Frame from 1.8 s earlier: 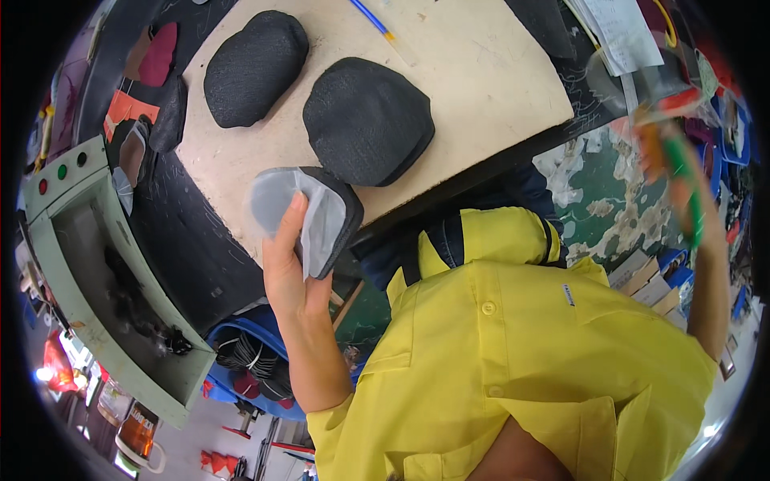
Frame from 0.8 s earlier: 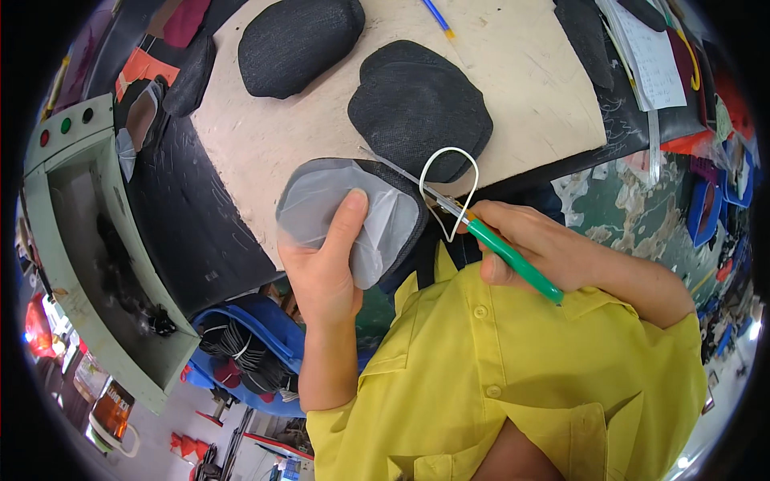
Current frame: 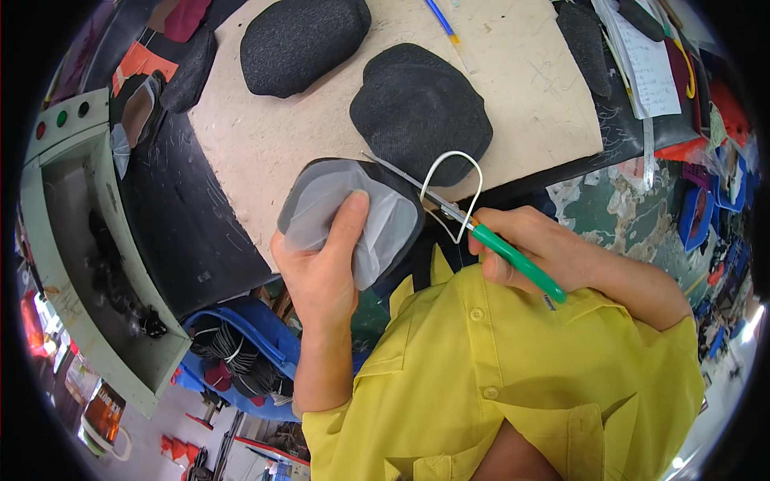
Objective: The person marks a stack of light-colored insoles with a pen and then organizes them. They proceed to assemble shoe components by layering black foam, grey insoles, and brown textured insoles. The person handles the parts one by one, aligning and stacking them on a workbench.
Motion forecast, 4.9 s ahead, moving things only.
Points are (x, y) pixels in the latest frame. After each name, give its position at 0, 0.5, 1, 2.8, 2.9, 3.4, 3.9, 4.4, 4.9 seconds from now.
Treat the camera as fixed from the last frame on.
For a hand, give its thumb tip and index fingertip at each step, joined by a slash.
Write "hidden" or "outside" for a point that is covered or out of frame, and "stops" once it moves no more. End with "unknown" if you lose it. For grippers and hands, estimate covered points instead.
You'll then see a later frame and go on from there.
green and yellow scissors: (475, 227) (478, 231) (533, 238) (586, 63) stops
white cord loop: (451, 192) (456, 198) (478, 235) (543, 40) stops
black leather piece: (363, 212) (364, 217) (336, 223) (434, 130) (429, 132) (423, 154) hidden hidden hidden
translucent backing film: (349, 221) (351, 222) (320, 225) (421, 247) stops
stack of black pieces: (421, 113) (421, 113) (421, 113) (423, 112) (425, 116) (413, 119) (390, 151) (394, 193) (356, 151)
left hand: (361, 204)/(342, 177) (357, 201)/(343, 180) (310, 217)/(297, 188) (407, 126)/(355, 84) (418, 137)/(369, 92) (422, 172)/(323, 113) (376, 163)/(342, 118) (308, 165)/(323, 150) (346, 163)/(328, 145)
right hand: (467, 277)/(493, 253) (463, 275)/(492, 256) (538, 283)/(549, 230) (454, 117)/(472, 70) (453, 125)/(463, 57) (464, 172)/(441, 85) (436, 151)/(408, 113) (403, 136)/(384, 108) (358, 127)/(350, 105)

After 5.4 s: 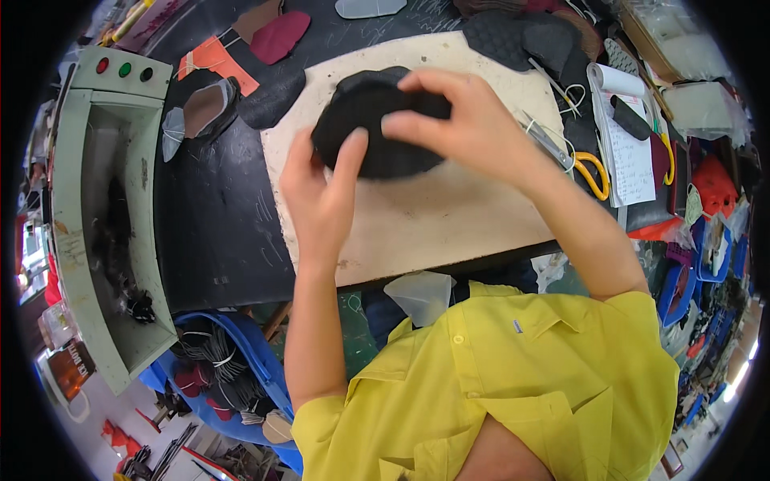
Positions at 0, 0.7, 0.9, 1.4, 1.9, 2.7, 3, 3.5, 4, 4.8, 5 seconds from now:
green and yellow scissors: (575, 165) (575, 165) (575, 165) (575, 165) (575, 165) (575, 165) (575, 165) (575, 165) (575, 165) (579, 146) (581, 148)
stack of black pieces: (380, 132) (386, 145) (400, 159) (410, 196) (401, 124) (334, 43) (331, 38) (251, 75) (333, 60) (348, 23) (348, 23)
stack of black pieces: (371, 79) (375, 130) (387, 147) (399, 193) (395, 120) (335, 42) (331, 36) (251, 71) hidden hidden hidden
black piece with maroon backing: (272, 99) (272, 99) (272, 99) (278, 106) (291, 125) (300, 109) stops
grey film-faced piece: (371, 6) (371, 6) (371, 6) (371, 6) (371, 6) (371, 6) (371, 6) (381, 23) (331, 19) (334, 13) (334, 13)
left hand: (365, 145)/(345, 122) (391, 177)/(345, 97) (359, 164)/(321, 100) (276, 135)/(266, 115) (279, 133)/(241, 112) (319, 29)/(319, 21) (314, 14)/(312, 13) (228, 64)/(237, 63) (304, 19)/(316, 20) (399, 48)/(398, 28) (456, 127)/(463, 111)
right hand: (394, 132)/(403, 107) (398, 162)/(372, 102) (411, 172)/(389, 125) (437, 211)/(402, 196) (398, 130)/(391, 85) (584, 131)/(583, 124) (496, 62)/(496, 50) (363, 28)/(357, 10) outside (561, 194)/(574, 165) (547, 191)/(550, 177)

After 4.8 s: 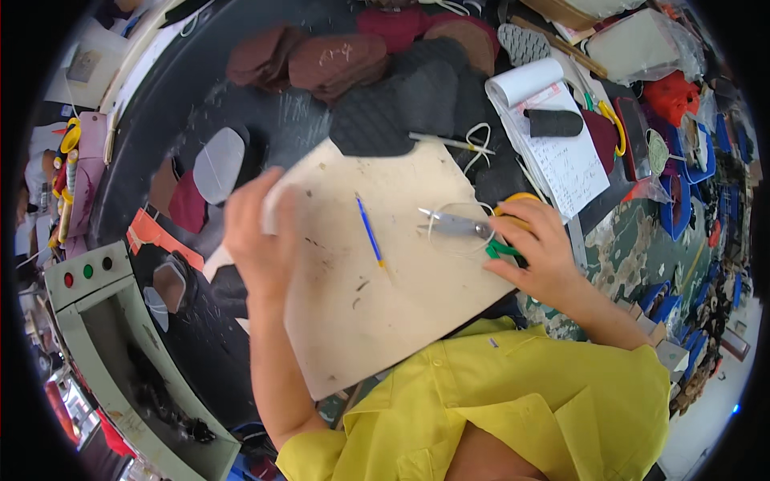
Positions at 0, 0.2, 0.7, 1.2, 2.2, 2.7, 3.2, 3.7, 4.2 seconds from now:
green and yellow scissors: (491, 231) (491, 227) (489, 232) (619, 146) (610, 142) stops
white cord loop: (460, 228) (458, 228) (454, 225) (470, 145) (453, 161) stops
brown quilted stack marked 6.5-4: (338, 64) (338, 64) (338, 64) (338, 64) (357, 65) (249, 143) (338, 207) (347, 188) (347, 188)
blue pen: (371, 233) (371, 233) (371, 233) (371, 233) (371, 233) (371, 233) (427, 231) (485, 190) (485, 190)
left hand: (285, 193)/(274, 174) (368, 250)/(367, 238) (429, 244)/(405, 218) (436, 103)/(412, 90) (354, 60)/(322, 63) (212, 172)/(207, 145) (288, 224)/(289, 198) (289, 208)/(253, 194) (290, 304)/(261, 282)
right hand: (496, 257)/(500, 229) (482, 258)/(479, 248) (524, 262)/(524, 223) (625, 185)/(634, 169) (470, 67)/(469, 46) (392, 133)/(376, 118) (455, 237)/(448, 224) (514, 260)/(515, 242) (564, 251)/(571, 226)

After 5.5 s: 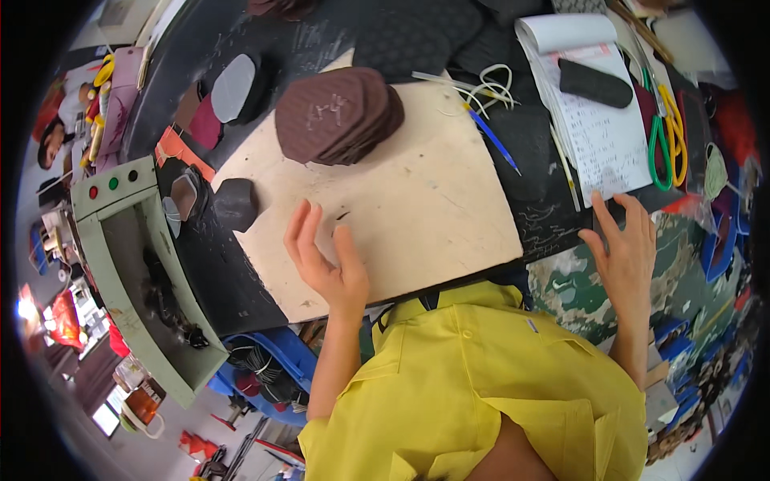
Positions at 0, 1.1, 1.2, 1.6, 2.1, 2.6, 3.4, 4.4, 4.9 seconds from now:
grey-topped bundle of leather pieces: (171, 216) (178, 210) (180, 210) (193, 265) (271, 256) (297, 247) (299, 245) (290, 231) (290, 231)
white tie string: hidden (180, 209) (183, 210) (200, 271) (293, 276) (327, 274) (479, 70) stops
glossy black leather piece: hidden hidden hidden hidden hidden hidden hidden (297, 243) (314, 266)
brown leather piece with dark backing: hidden hidden hidden hidden hidden hidden hidden (300, 247) (319, 266)
translucent backing film: hidden hidden hidden hidden hidden hidden (311, 250) (316, 220) (334, 261)
left hand: (336, 227)/(311, 205) (179, 216)/(168, 216) (186, 211)/(171, 211) (202, 261)/(192, 253) (281, 257)/(290, 241) (282, 244)/(297, 231) (292, 255)/(289, 219) (325, 250)/(308, 221) (337, 275)/(322, 245)
right hand: (590, 234)/(601, 195) (315, 149)/(279, 134) (306, 177)/(275, 168) (287, 248)/(264, 244) (301, 272)/(293, 263) (337, 281)/(328, 274) (319, 262)/(323, 213) (325, 244)/(313, 230) (332, 266)/(336, 262)

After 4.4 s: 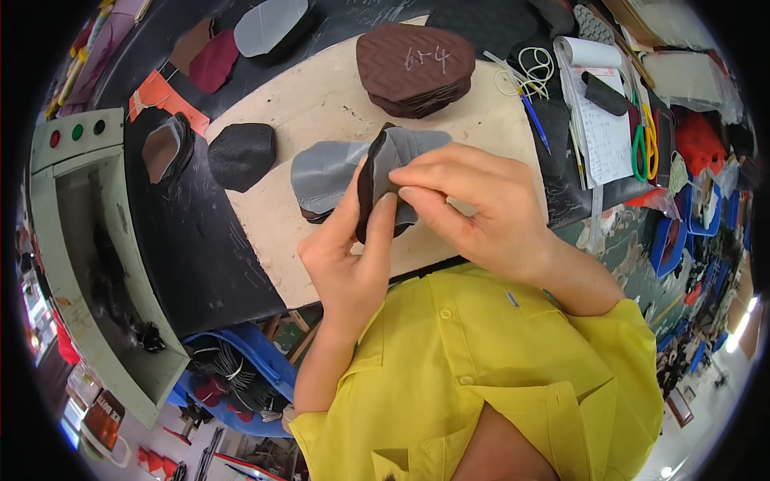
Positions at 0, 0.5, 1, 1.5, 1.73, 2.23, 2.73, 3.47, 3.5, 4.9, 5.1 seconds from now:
glossy black leather piece: (380, 180) (400, 208) (394, 212) (428, 213) (481, 171) (478, 173) (478, 173) (478, 173) (478, 173) (478, 173) (479, 157)
brown leather piece with dark backing: (367, 192) (390, 215) (384, 227) (390, 275) (345, 216) (440, 230) (405, 216) (416, 192) (411, 190) (450, 224) (479, 187)
translucent backing film: (407, 156) (421, 205) (426, 190) (487, 186) (510, 185) (549, 185) stops
left hand: (387, 202)/(372, 165) (401, 231)/(391, 193) (377, 229)/(361, 210) (347, 224)/(354, 204) (277, 225)/(294, 208) (399, 291)/(382, 251) (369, 229)/(357, 196) (394, 258)/(393, 226) (393, 260)/(391, 227) (392, 215)/(395, 196) (463, 175)/(449, 138)
right hand: (416, 185)/(410, 165) (421, 211)/(420, 208) (417, 215)/(437, 210) (479, 193)/(466, 159) (494, 165)/(494, 149) (455, 207)/(430, 188) (453, 195)/(445, 169) (423, 233)/(421, 241) (421, 235)/(418, 241) (565, 267)/(570, 199) (489, 182)/(491, 146)

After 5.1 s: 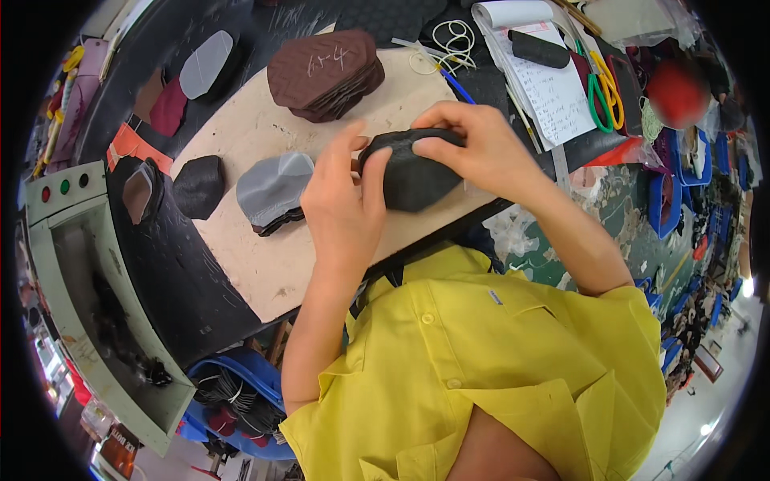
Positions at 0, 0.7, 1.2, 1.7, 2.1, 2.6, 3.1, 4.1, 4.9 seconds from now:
black piece with maroon backing: (199, 186) (199, 186) (172, 158) (146, 116) (139, 131) (155, 111) (154, 118) (115, 154) hidden
glossy black leather piece: (403, 141) (299, 248) (235, 253) (205, 196) (194, 203) stops
brown leather piece with dark backing: (411, 171) (297, 255) (232, 255) (203, 197) (194, 203) stops
smooth brown piece: (148, 95) (148, 95) (148, 95) (148, 95) (148, 95) (154, 92) (116, 100) (151, 193) (150, 186)
grey translucent backing film: hidden hidden hidden hidden hidden hidden hidden (156, 191) (185, 133)
left hand: (388, 162)/(365, 130) (291, 245)/(279, 230) (227, 259)/(217, 249) (203, 199)/(177, 197) (267, 215)/(241, 204) (180, 125)/(176, 117) (171, 133)/(165, 118) (147, 220)/(151, 193) (151, 195)/(138, 198)
right hand: (420, 163)/(417, 128) (313, 211)/(291, 197) (192, 147)/(185, 145) (180, 93)/(166, 101) (247, 178)/(230, 169) (165, 80)/(179, 69) (110, 92)/(119, 88) (146, 177)/(149, 165) (172, 122)/(175, 113)

